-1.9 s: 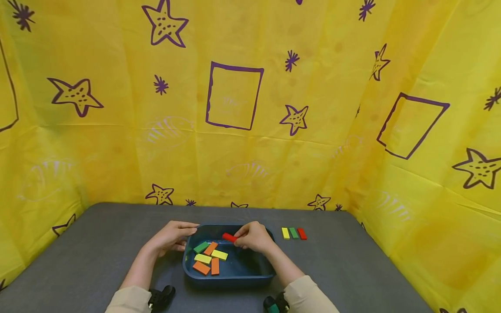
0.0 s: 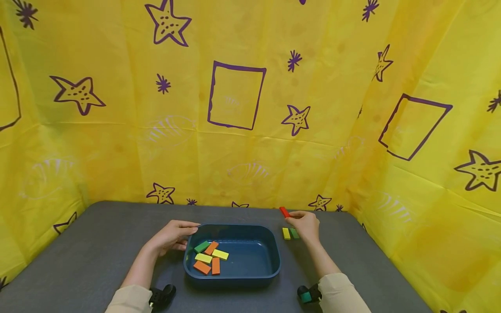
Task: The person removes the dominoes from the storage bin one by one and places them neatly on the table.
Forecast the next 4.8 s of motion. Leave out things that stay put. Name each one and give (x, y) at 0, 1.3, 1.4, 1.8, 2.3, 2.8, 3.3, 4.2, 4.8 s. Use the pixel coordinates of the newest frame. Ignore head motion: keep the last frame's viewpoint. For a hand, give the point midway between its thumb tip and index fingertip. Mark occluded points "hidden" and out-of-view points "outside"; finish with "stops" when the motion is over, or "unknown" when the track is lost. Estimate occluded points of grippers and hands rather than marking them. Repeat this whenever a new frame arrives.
red domino: (284, 212) (309, 228) (309, 229) (310, 232) stops
right hand: (285, 219) (311, 238) (312, 239) (312, 240) (312, 240) (311, 241) (311, 242) (285, 222) (256, 222)

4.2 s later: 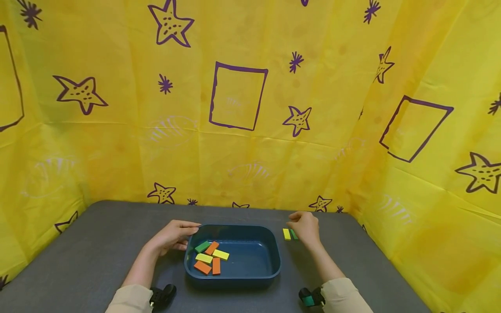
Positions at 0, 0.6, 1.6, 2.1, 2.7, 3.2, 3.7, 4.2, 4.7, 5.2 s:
yellow domino: (221, 254) (221, 254) (221, 254) (221, 254) (220, 254) (221, 254) (224, 248) (230, 237) (240, 227) (254, 218)
right hand: (286, 223) (256, 223) (224, 244) (221, 258) (222, 261) (223, 262) (226, 256) (231, 244) (242, 233) (255, 225)

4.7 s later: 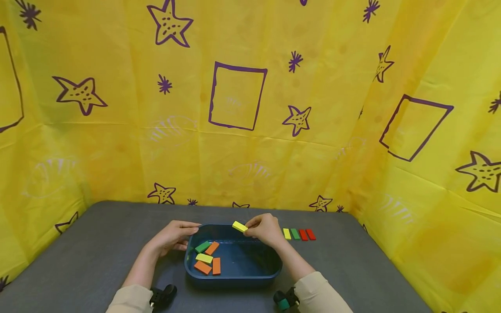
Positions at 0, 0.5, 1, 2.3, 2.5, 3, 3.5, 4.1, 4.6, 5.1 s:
yellow domino: (240, 227) (254, 218) (271, 215) (315, 220) (317, 222) (319, 229) (319, 233) stops
right hand: (241, 233) (255, 225) (273, 222) (317, 228) (319, 230) (322, 236) (321, 240) (321, 241) (323, 236) (307, 221)

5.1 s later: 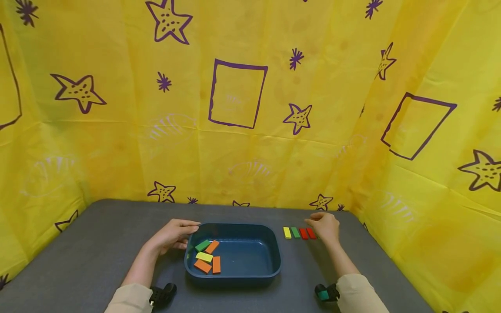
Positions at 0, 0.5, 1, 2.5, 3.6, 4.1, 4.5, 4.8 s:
orange domino: (216, 264) (216, 264) (216, 264) (216, 264) (216, 265) (217, 257) (219, 247) (225, 238)
right hand: (307, 220) (279, 216) (247, 228) (213, 267) (213, 270) (214, 262) (216, 251) (222, 240)

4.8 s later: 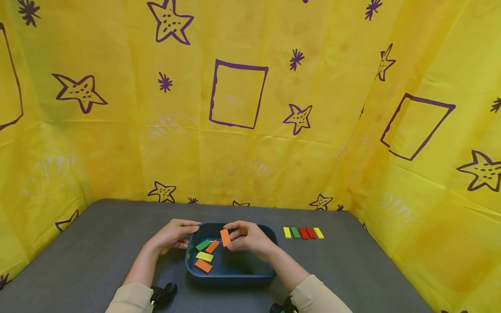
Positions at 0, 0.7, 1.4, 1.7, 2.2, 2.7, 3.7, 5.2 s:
orange domino: (225, 237) (256, 219) (297, 214) (313, 215) (326, 223) (327, 229) (326, 232) hidden
right hand: (222, 240) (254, 219) (297, 218) (313, 222) (325, 229) (329, 235) (328, 237) (294, 216)

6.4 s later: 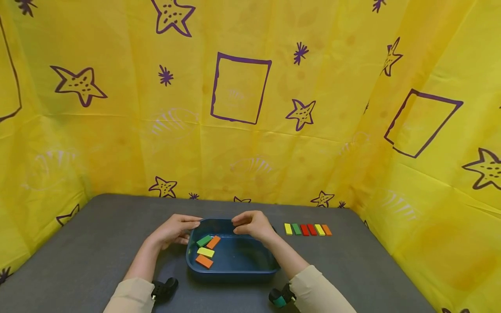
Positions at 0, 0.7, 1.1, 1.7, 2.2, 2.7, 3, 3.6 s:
orange domino: (213, 242) (213, 242) (214, 246) (214, 250) (218, 242) (229, 230) (236, 223) (259, 207)
right hand: (230, 228) (212, 240) (213, 246) (214, 252) (218, 245) (229, 234) (236, 227) (259, 212)

